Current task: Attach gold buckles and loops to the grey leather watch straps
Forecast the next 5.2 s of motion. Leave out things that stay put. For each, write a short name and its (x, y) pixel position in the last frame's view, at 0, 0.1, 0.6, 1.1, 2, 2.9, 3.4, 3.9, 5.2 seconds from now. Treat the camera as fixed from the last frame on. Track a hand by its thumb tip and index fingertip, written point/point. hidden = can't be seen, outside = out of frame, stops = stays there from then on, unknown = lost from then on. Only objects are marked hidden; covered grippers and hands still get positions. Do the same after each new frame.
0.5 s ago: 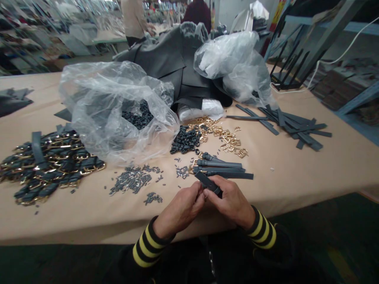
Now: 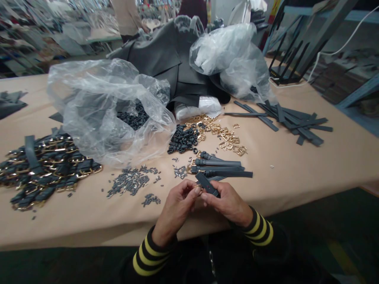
grey leather strap: (213, 191) (215, 189) (215, 190) (207, 200) (205, 203) (207, 197) (202, 197) (207, 197) (202, 214)
gold buckle: (201, 190) (199, 190) (200, 194) (194, 189) (203, 201) (199, 197) (202, 196) hidden (202, 211)
left hand: (201, 188)/(199, 194) (201, 190)/(201, 195) (201, 192)/(202, 187) (193, 189)/(196, 182) (206, 197)/(207, 195) (198, 194)/(203, 199) (195, 191)/(199, 196) (200, 196)/(202, 198) (205, 210)/(203, 212)
right hand: (202, 195)/(204, 198) (203, 194)/(203, 192) (204, 195)/(204, 197) (207, 200)/(205, 204) (206, 206)/(206, 211) (203, 201)/(200, 198) (206, 200)/(206, 203) (208, 198)/(208, 201) (207, 212)/(211, 210)

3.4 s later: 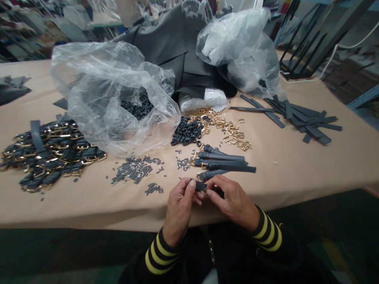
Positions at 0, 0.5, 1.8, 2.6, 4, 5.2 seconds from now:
grey leather strap: (205, 188) (209, 189) (204, 204) (213, 195) (200, 163) hidden
gold buckle: (205, 187) hidden (205, 201) (197, 194) (183, 172) hidden
left hand: (198, 182)/(202, 187) (203, 186)/(205, 189) (207, 201)/(205, 202) (206, 195)/(197, 194) (194, 168)/(193, 175) unknown
right hand: (209, 191)/(208, 194) (211, 190)/(210, 193) (210, 202)/(213, 201) (210, 197)/(214, 206) (199, 137)/(197, 136) (202, 175)/(204, 170)

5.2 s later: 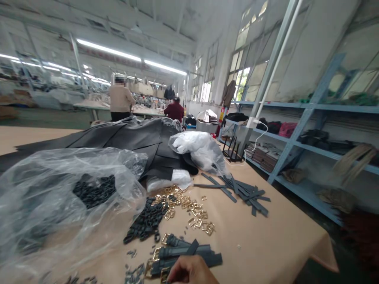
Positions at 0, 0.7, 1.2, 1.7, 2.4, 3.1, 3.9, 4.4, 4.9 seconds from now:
bunch of buckled grey straps: (184, 252) (184, 252) (184, 252) (184, 252) (184, 252) (173, 278) hidden hidden hidden

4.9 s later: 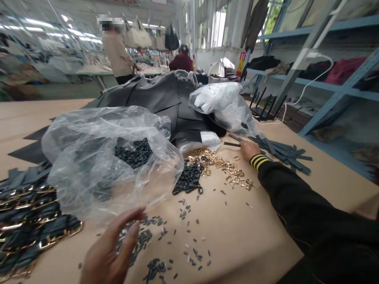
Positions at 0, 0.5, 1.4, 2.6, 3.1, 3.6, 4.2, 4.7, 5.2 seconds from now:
grey leather strap: (238, 145) (239, 206) (246, 246) (249, 244) (248, 237) (236, 225) (231, 228) (232, 223) (250, 218)
small grey leather loop: hidden hidden hidden (200, 196) (206, 193) (219, 217) (231, 227) hidden hidden
left hand: (136, 224)/(138, 212) (243, 236)/(246, 239) (227, 228)/(228, 243) (203, 202)/(205, 199) (207, 196)/(206, 197) (222, 221)/(220, 221) (228, 227)/(218, 212) (230, 211)/(230, 222) (211, 171)/(215, 173)
right hand: (236, 145)/(236, 142) (243, 198)/(242, 195) (240, 245)/(238, 249) (234, 222)/(232, 222) (236, 218)/(230, 211) (234, 224)/(234, 230) (235, 227)/(233, 232) (236, 223)/(239, 228) (243, 202)/(242, 203)

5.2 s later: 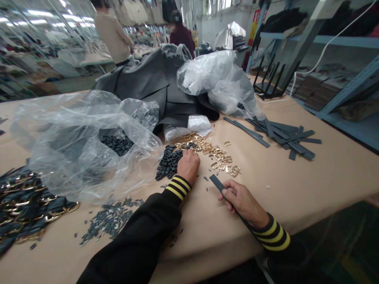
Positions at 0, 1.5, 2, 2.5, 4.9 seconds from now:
grey leather strap: (232, 204) (207, 222) (203, 231) (201, 224) hidden
gold buckle: (191, 151) (196, 218) (192, 224) (198, 229) hidden
small grey leather loop: hidden (204, 219) (200, 229) hidden hidden
left hand: (195, 157)/(199, 159) (195, 217)/(194, 216) (193, 222)/(190, 222) (199, 224)/(198, 221) unknown
right hand: (220, 188)/(221, 190) (205, 218)/(205, 223) (204, 233)/(200, 232) (203, 229)/(198, 228) unknown

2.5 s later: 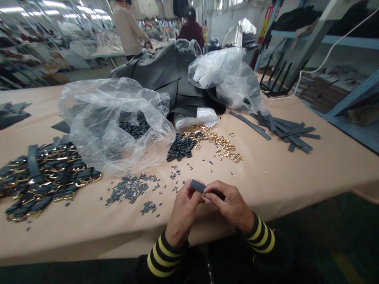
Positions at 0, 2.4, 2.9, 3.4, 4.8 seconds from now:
grey leather strap: (207, 191) hidden hidden (201, 198) (195, 175)
gold buckle: (204, 194) hidden hidden hidden (181, 183)

